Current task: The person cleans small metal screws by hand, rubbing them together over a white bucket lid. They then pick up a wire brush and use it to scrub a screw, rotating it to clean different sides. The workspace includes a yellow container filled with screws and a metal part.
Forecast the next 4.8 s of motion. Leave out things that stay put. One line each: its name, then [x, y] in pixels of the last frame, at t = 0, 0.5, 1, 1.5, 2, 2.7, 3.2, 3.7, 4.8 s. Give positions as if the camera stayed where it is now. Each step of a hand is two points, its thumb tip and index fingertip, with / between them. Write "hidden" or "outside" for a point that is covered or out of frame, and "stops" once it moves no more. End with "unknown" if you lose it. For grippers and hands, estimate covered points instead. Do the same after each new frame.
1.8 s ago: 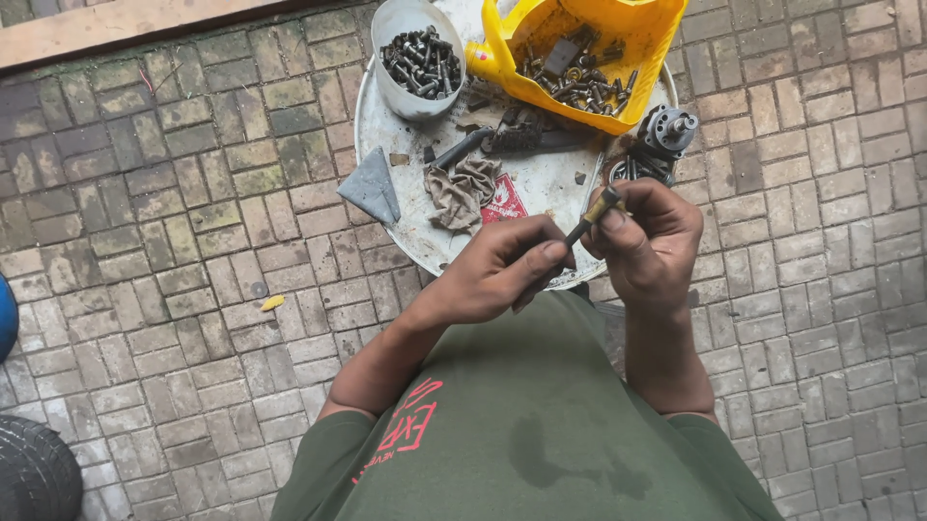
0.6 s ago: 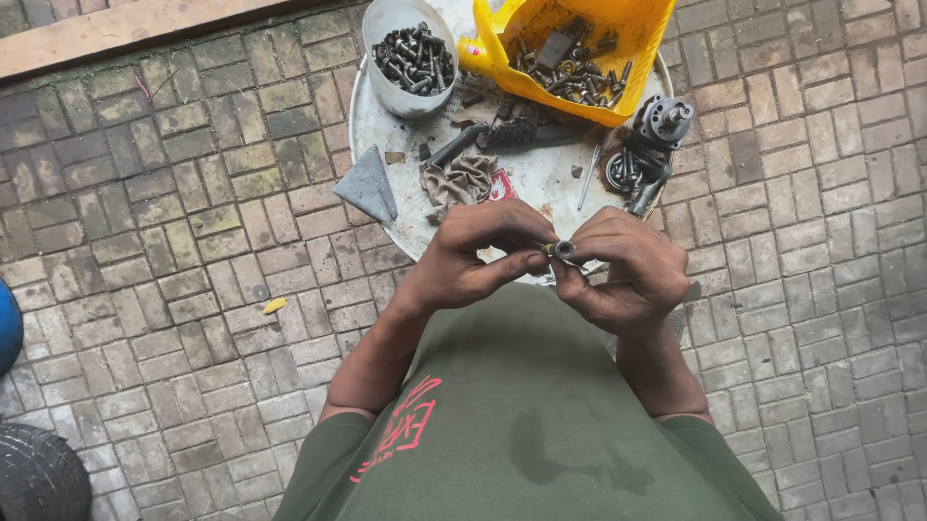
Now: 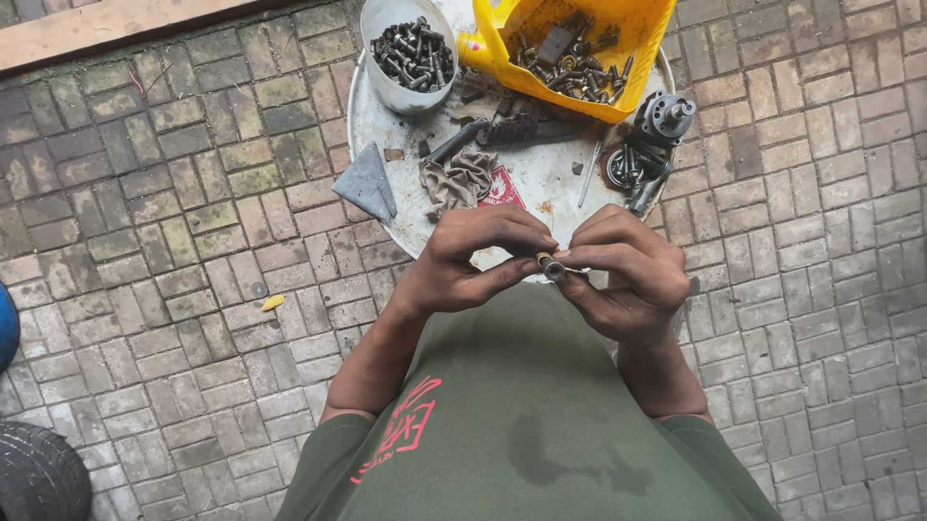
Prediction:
dark metal bolt: [550, 266] [562, 252] [558, 246] [559, 230] [556, 222] [556, 220] [551, 229] [561, 231] [568, 227]
small yellowish sandpaper strip: [566, 269] [558, 261] [548, 249] [552, 234] [569, 216] [557, 218] [542, 230] [550, 236] [555, 235]
left hand: [537, 263]/[548, 248] [540, 252]/[549, 246] [542, 250]/[547, 243] [544, 253]/[543, 240] [524, 228]/[543, 250] [516, 226]/[531, 250] [534, 245]/[533, 234] [538, 246]/[542, 247] [543, 246]/[550, 249]
right hand: [551, 259]/[557, 258] [547, 263]/[562, 261] [559, 257]/[574, 256] [561, 233]/[563, 237] [580, 218]/[571, 220] [566, 224]/[563, 225] [546, 237]/[545, 241] [560, 234]/[547, 239] [569, 231]/[560, 233]

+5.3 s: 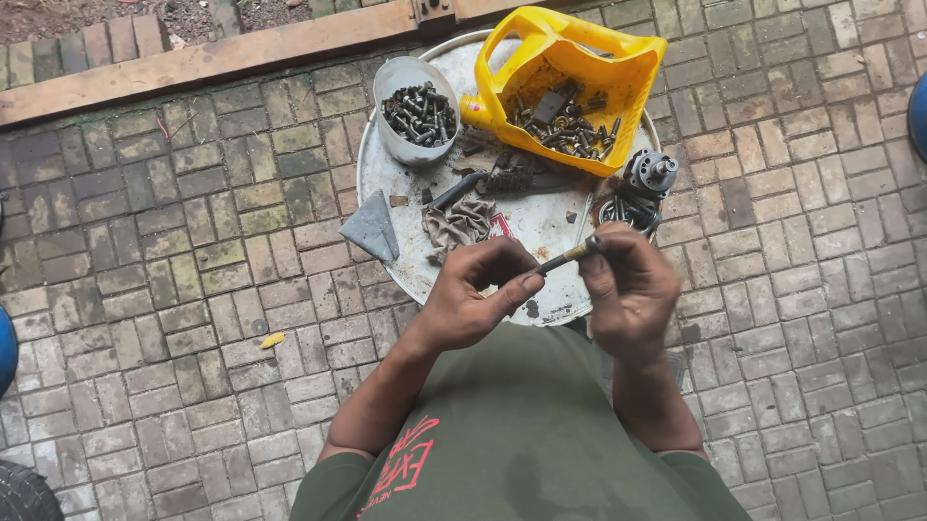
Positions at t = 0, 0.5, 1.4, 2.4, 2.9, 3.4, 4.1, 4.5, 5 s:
small yellowish sandpaper strip: [577, 252] [563, 263] [551, 261] [550, 258] [550, 259] [551, 252] [550, 253] [583, 244] [587, 233]
left hand: [537, 277]/[538, 279] [531, 281]/[535, 296] [543, 273]/[551, 277] [529, 255]/[532, 305] [532, 257]/[525, 309] [535, 258]/[524, 310] [530, 258]/[525, 312] [534, 262]/[533, 309] [540, 270]/[554, 283]
right hand: [590, 253]/[579, 254] [564, 265]/[562, 268] [565, 262]/[564, 264] [556, 268]/[553, 268] [556, 266]/[555, 270] [558, 260]/[556, 262] [557, 261]/[549, 263] [596, 244]/[592, 250] [602, 237]/[594, 241]

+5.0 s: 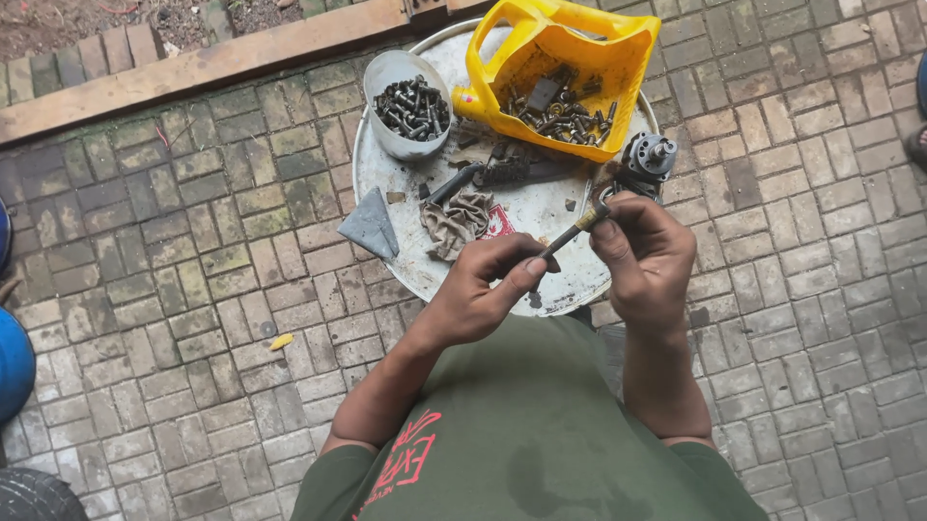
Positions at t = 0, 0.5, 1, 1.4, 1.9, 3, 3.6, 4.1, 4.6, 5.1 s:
small yellowish sandpaper strip: [587, 220] [582, 217] [575, 219] [537, 243] [559, 231] [578, 227] [589, 223] [561, 243] [560, 243] [582, 229]
left hand: [539, 258]/[553, 271] [536, 258]/[543, 260] [526, 251]/[534, 275] [536, 258]/[532, 259] [528, 253]/[535, 265] [530, 255]/[537, 270] [529, 246]/[544, 291] [543, 255]/[549, 273] [544, 257]/[547, 274] [527, 251]/[537, 269]
right hand: [601, 223]/[594, 228] [593, 220]/[590, 226] [590, 219]/[582, 222] [547, 243]/[541, 248] [569, 235]/[560, 236] [588, 224]/[578, 230] [607, 220]/[596, 224] [568, 237]/[556, 244] [568, 231]/[560, 234] [590, 226]/[577, 236]

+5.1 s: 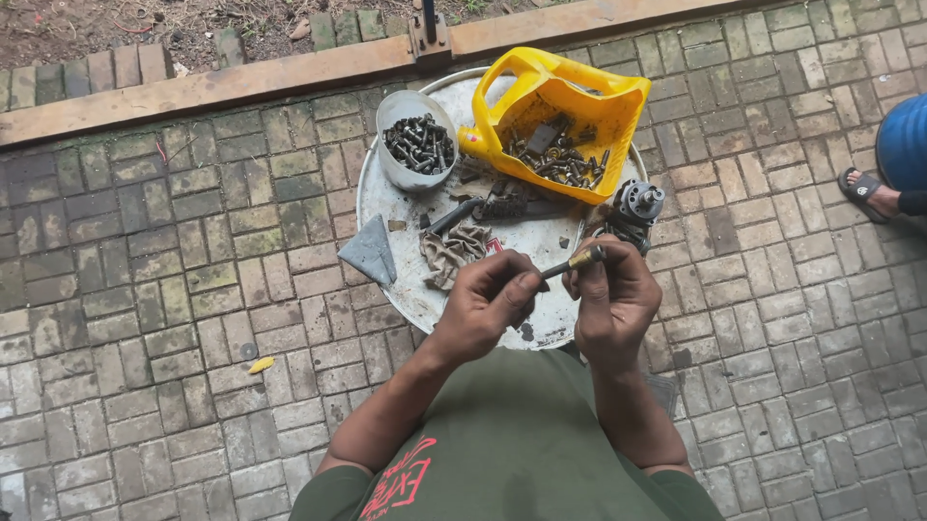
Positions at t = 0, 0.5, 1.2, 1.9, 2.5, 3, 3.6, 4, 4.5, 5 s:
dark metal bolt: [562, 268] [566, 270] [557, 271] [554, 268] [554, 265] [559, 256] [570, 271] [552, 271] [578, 282] [573, 279]
small yellowish sandpaper strip: [581, 259] [585, 259] [582, 262] [541, 273] [540, 273] [547, 265] [591, 261] [571, 266] [599, 273] [559, 285]
left hand: [529, 277]/[537, 295] [529, 267]/[542, 306] [536, 292]/[532, 284] [520, 262]/[531, 300] [515, 263]/[524, 302] [524, 261]/[528, 301] [537, 280]/[538, 301] [507, 263]/[512, 299] [542, 287]/[538, 316] [536, 291]/[534, 312]
right hand: [589, 257]/[576, 265] [600, 258]/[586, 257] [597, 259]/[589, 262] [548, 275]/[544, 283] [553, 268]/[547, 272] [554, 267]/[552, 272] [601, 254]/[588, 262] [584, 268]/[575, 275] [607, 263]/[597, 265] [568, 276]/[557, 276]

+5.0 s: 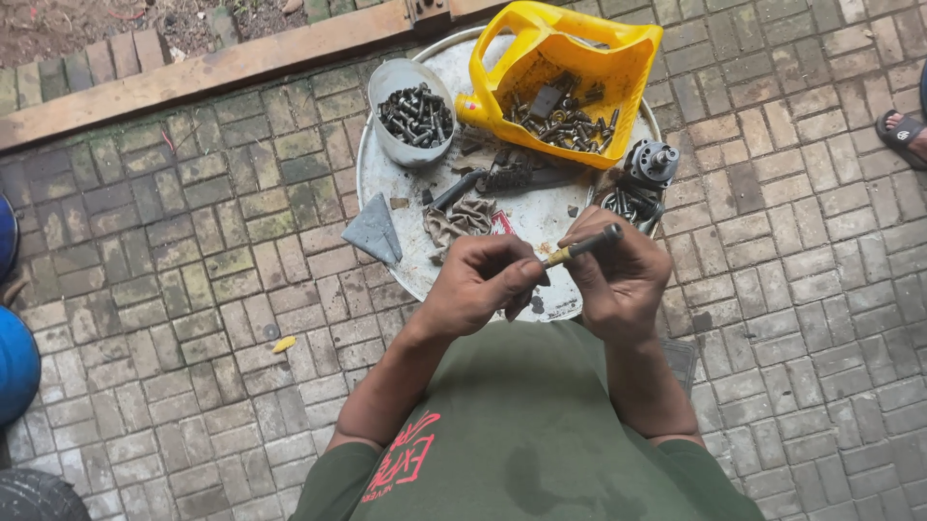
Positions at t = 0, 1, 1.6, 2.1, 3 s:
small yellowish sandpaper strip: [559, 258] [598, 240] [545, 253] [586, 242] [585, 227]
right hand: [568, 247]/[557, 248] [608, 229]/[596, 230] [558, 250]/[552, 257] [595, 232]/[581, 237] [600, 221]/[589, 227]

